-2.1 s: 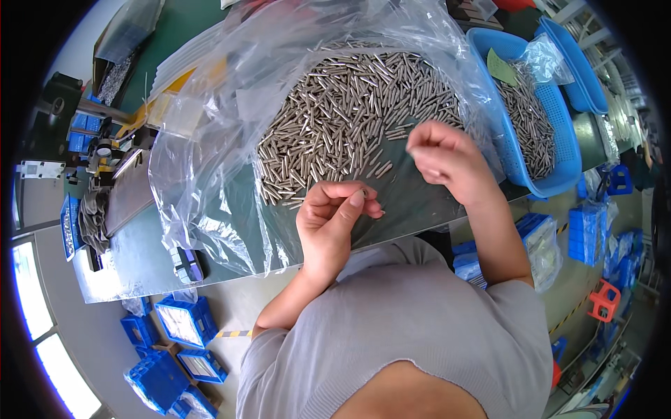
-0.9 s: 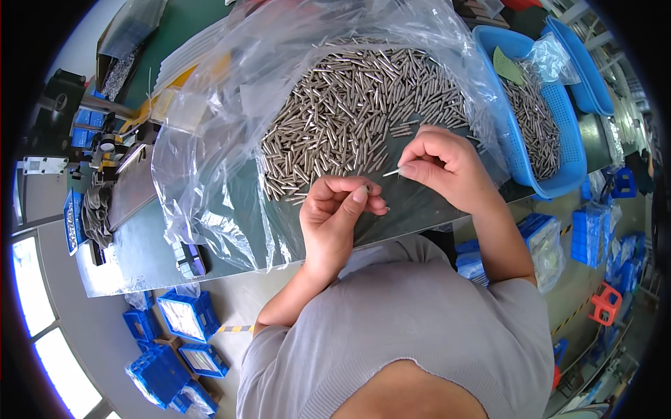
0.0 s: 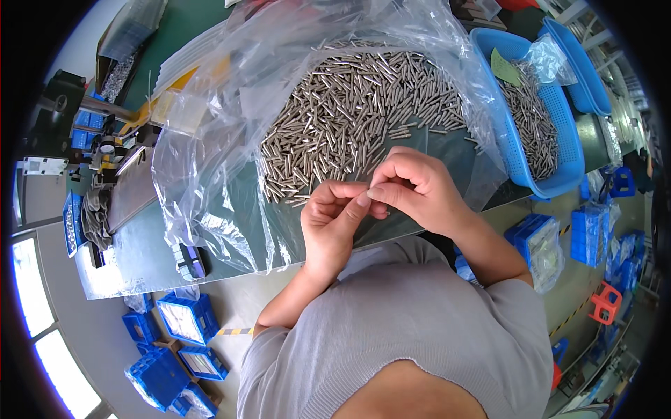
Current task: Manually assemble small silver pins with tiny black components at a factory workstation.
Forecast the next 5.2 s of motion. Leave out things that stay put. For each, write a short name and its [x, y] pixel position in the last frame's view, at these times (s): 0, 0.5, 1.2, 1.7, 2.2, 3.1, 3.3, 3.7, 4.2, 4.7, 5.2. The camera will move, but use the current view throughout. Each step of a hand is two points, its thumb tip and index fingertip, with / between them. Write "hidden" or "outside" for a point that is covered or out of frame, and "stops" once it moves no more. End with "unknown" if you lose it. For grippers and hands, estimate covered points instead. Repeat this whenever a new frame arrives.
small silver pin: hidden [373, 170] [377, 178] [367, 187] [410, 164] hidden hidden hidden hidden hidden hidden
small silver pin: hidden hidden hidden hidden hidden hidden [382, 172] [375, 180] [367, 188] [372, 189] [372, 190]
left hand: [362, 195]/[365, 192] [355, 193]/[357, 189] [356, 190]/[358, 185] [354, 190]/[357, 185] [349, 197]/[352, 193] [346, 193]/[348, 188] [352, 193]/[354, 188] [355, 193]/[357, 188] [352, 189]/[355, 186] [360, 196]/[360, 191] [360, 198]/[362, 193]
right hand: [375, 192]/[382, 186] [389, 170]/[388, 161] [390, 169]/[384, 170] [375, 186]/[371, 182] [430, 160]/[436, 157] [381, 180]/[384, 173] [391, 166]/[394, 163] [369, 188]/[373, 184] [375, 185]/[377, 183] [380, 183]/[384, 181] [382, 185]/[386, 181]

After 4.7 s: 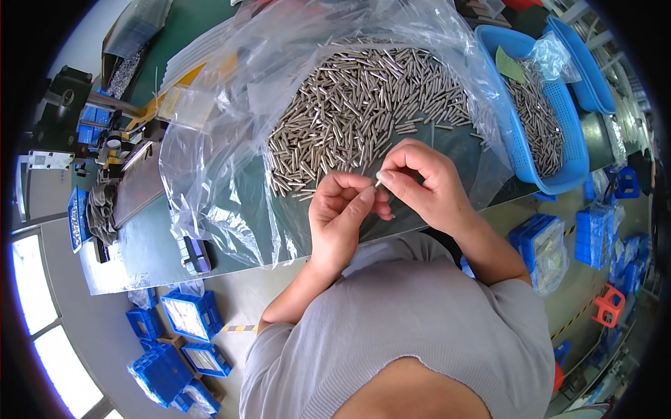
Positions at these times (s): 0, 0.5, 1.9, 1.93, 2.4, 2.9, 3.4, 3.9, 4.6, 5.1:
tiny black ring component: [374, 189] [374, 188] [374, 191] [375, 190] [372, 187] [350, 182] [353, 186] [363, 187] [369, 189] [370, 188]
small silver pin: hidden hidden hidden hidden hidden [379, 185] [383, 175] [388, 165] [372, 186] [374, 181]
left hand: [366, 190]/[366, 185] [366, 192]/[369, 187] [368, 194]/[369, 189] [368, 195]/[368, 189] [365, 191]/[366, 185] [343, 187]/[346, 182] [342, 190]/[345, 186] [351, 190]/[352, 184] [362, 192]/[362, 186] unknown
right hand: [387, 177]/[390, 176] [388, 179]/[392, 176] [423, 128]/[414, 130] [413, 136]/[407, 138] [398, 163]/[402, 155] [399, 165]/[399, 159] [390, 187]/[390, 182] [395, 159]/[397, 156] [378, 182]/[378, 180] [380, 178]/[378, 176]

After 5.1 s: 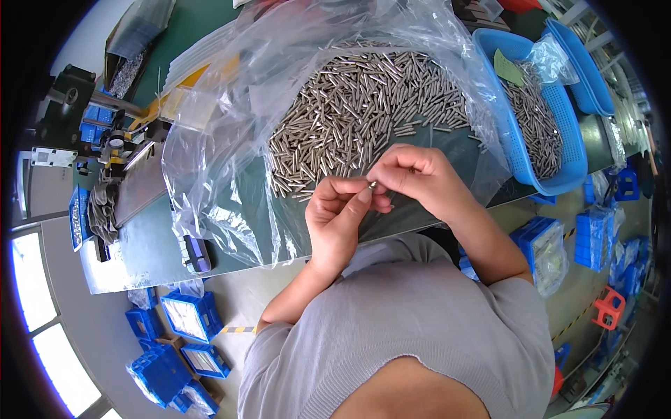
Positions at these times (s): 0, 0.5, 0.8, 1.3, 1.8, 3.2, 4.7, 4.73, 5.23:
right hand: [378, 180]/[377, 178] [422, 125]/[411, 124] [399, 151]/[397, 142] [400, 171]/[406, 169] [380, 188]/[386, 183] [391, 176]/[397, 173] [394, 166]/[390, 167] [393, 168]/[388, 169] [380, 180]/[381, 181]

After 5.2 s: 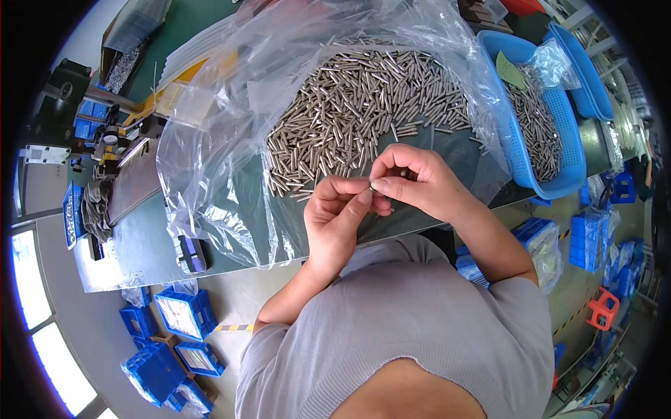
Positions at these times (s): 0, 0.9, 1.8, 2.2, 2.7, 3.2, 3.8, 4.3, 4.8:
small silver pin: hidden hidden [396, 164] [383, 190] [377, 191] [376, 195] hidden hidden hidden
right hand: [379, 183]/[381, 184] [436, 142]/[435, 130] [409, 165]/[411, 157] [397, 184]/[399, 178] [388, 184]/[389, 182] [382, 192]/[382, 190] [379, 168]/[376, 158] [398, 155]/[399, 159] [385, 174]/[388, 168]

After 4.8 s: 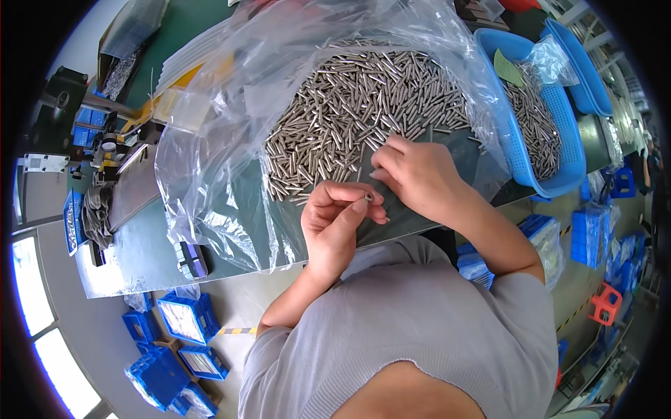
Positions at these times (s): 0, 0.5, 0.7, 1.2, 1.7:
tiny black ring component: [368, 197] [367, 195] [367, 195] [374, 208] [379, 206]
small silver pin: [378, 176] [374, 186] [372, 190] [408, 152] hidden
right hand: [385, 173]/[387, 167] [388, 178]/[388, 174] [383, 184]/[385, 181] [418, 130]/[406, 133] [384, 171]/[383, 165]

